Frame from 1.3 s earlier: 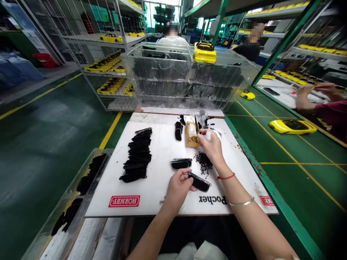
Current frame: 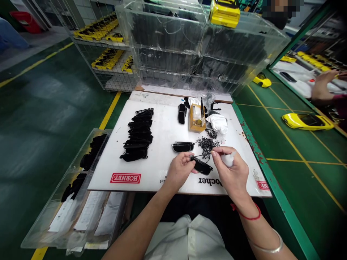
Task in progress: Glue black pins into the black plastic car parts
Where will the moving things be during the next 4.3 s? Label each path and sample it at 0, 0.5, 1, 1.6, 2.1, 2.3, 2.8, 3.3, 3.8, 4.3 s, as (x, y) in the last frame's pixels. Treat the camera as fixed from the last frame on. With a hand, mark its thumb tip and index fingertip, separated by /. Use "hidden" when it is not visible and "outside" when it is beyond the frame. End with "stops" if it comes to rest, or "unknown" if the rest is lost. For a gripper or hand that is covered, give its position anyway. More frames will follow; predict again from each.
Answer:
white glue bottle: (228, 160) (233, 121) (220, 149) (212, 164) (226, 173) (226, 175) (231, 176) (228, 176) (233, 178) (246, 194)
black plastic car part: (202, 166) (205, 179) (201, 183) (202, 190) (216, 195) (217, 198) (219, 204) (217, 204) (215, 197) (211, 186)
thin black applicator stick: (204, 155) (212, 119) (205, 120) stops
tiny black pin: hidden hidden hidden hidden (213, 175) (213, 177) (214, 180) (213, 181) (214, 181) (224, 183)
left hand: (195, 162)/(195, 156) (200, 173)/(201, 167) (195, 177)/(196, 173) (199, 175)/(199, 182) (213, 178)/(214, 182) (215, 179)/(216, 185) (214, 181)/(216, 188) (213, 181)/(215, 190) (208, 178)/(212, 186) (205, 172)/(208, 177)
right hand: (215, 154)/(215, 151) (224, 116)/(223, 114) (210, 149)/(210, 150) (209, 163)/(207, 162) (215, 171)/(215, 178) (216, 173)/(216, 181) (218, 178)/(215, 175) (213, 178)/(211, 177) (217, 177)/(217, 179) (229, 187)/(230, 189)

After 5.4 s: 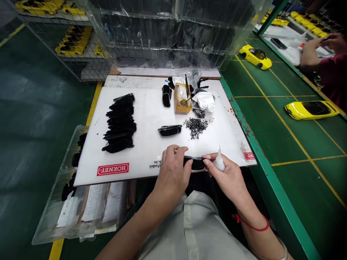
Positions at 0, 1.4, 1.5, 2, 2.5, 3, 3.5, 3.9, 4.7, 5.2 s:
white glue bottle: (220, 162) (223, 166) (219, 165) (246, 168) (238, 172) (234, 171) stops
left hand: (191, 161)/(191, 151) (201, 162)/(202, 164) (200, 161)/(201, 163) (199, 159)/(196, 163) (197, 157)/(196, 161) stops
right hand: (205, 161)/(204, 158) (208, 164)/(206, 161) (206, 164)/(206, 158) (232, 165)/(239, 157) (230, 166)/(230, 163) (226, 165)/(225, 162) stops

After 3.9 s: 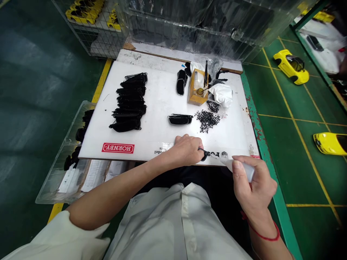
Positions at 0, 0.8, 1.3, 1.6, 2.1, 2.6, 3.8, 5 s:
white glue bottle: (244, 170) (243, 170) (243, 171) (244, 171) (243, 171) (250, 125) (249, 143) (262, 147)
black plastic car part: (202, 153) (203, 153) (203, 154) (203, 154) (203, 154) (197, 144) (194, 139) (193, 139)
thin black applicator stick: (207, 89) (207, 89) (207, 89) (207, 89) (207, 89) (207, 89) (213, 135) (221, 137)
left hand: (203, 151)/(203, 154) (203, 151)/(202, 153) (203, 151)/(202, 154) (203, 151)/(202, 154) (203, 151)/(202, 154) (196, 141)/(197, 144) (192, 137)/(194, 139) (197, 139)/(196, 140)
right hand: (235, 163)/(235, 160) (234, 164)/(235, 160) (234, 164)/(235, 161) (235, 164)/(235, 161) (234, 165)/(234, 161) (246, 126)/(247, 127) (230, 134)/(231, 131) (243, 136)/(244, 133)

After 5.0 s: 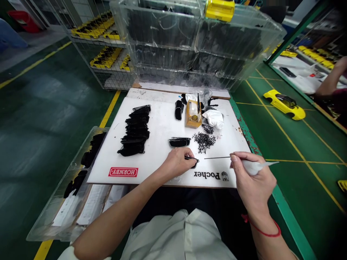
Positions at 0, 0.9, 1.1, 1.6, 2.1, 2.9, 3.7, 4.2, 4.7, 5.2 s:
white glue bottle: (252, 168) (211, 122) (217, 133) (223, 157) (221, 160) (220, 159) (223, 166) (223, 168) (224, 169) (225, 170)
black plastic car part: (192, 161) (137, 157) (129, 151) (133, 149) stops
black plastic car part: (179, 143) (179, 143) (179, 143) (179, 143) (179, 143) (181, 144) (195, 162) (197, 163) (198, 163) (201, 165)
thin black applicator stick: (218, 157) (201, 116) stops
left hand: (196, 161)/(195, 162) (136, 155)/(141, 153) (128, 148)/(132, 146) (131, 154)/(123, 138) (129, 156)/(122, 137) (173, 144)/(174, 144) (200, 163)/(195, 155) (201, 164)/(197, 156) (203, 166)/(199, 157) (206, 168)/(202, 158)
right hand: (234, 157)/(236, 155) (204, 119)/(205, 113) (207, 131)/(208, 127) (212, 154)/(213, 152) (211, 155)/(212, 154) (211, 154)/(209, 153) (209, 162)/(206, 161) (210, 165)/(208, 165) (210, 166)/(207, 166) (212, 167)/(209, 167)

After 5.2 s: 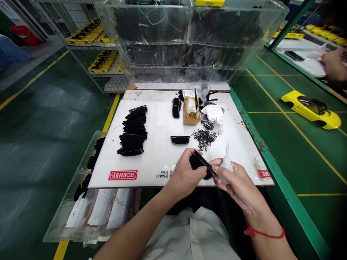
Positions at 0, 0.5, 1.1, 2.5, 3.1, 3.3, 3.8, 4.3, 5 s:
white glue bottle: (226, 168) (220, 167) (223, 159) (212, 162) (222, 166) (220, 166) (218, 165) (225, 176) (222, 172)
black plastic car part: (201, 164) (197, 161) (193, 163) hidden (197, 173) stops
tiny black pin: hidden hidden hidden hidden (206, 167) (205, 168) (204, 166) (211, 172) hidden
left hand: (206, 167)/(201, 156) (202, 166)/(199, 157) (199, 164)/(196, 159) unknown
right hand: (212, 165)/(210, 165) (210, 166)/(206, 165) (210, 158)/(208, 157) (201, 165)/(201, 166) (208, 166)/(206, 167) (207, 166)/(206, 167) (206, 165)/(207, 168) (215, 174)/(215, 174) (211, 172)/(212, 173)

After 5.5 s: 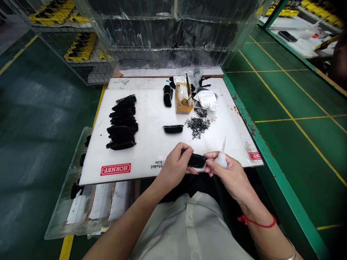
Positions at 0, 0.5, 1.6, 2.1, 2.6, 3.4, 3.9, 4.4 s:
white glue bottle: (221, 160) (225, 162) (223, 162) (251, 171) (238, 171) stops
left hand: (192, 149)/(193, 154) (204, 158)/(204, 160) (201, 161)/(199, 162) (199, 158)/(197, 160) stops
right hand: (207, 160)/(205, 156) (210, 160)/(208, 156) (214, 162)/(214, 155) (235, 166)/(242, 162) (226, 164)/(228, 161) stops

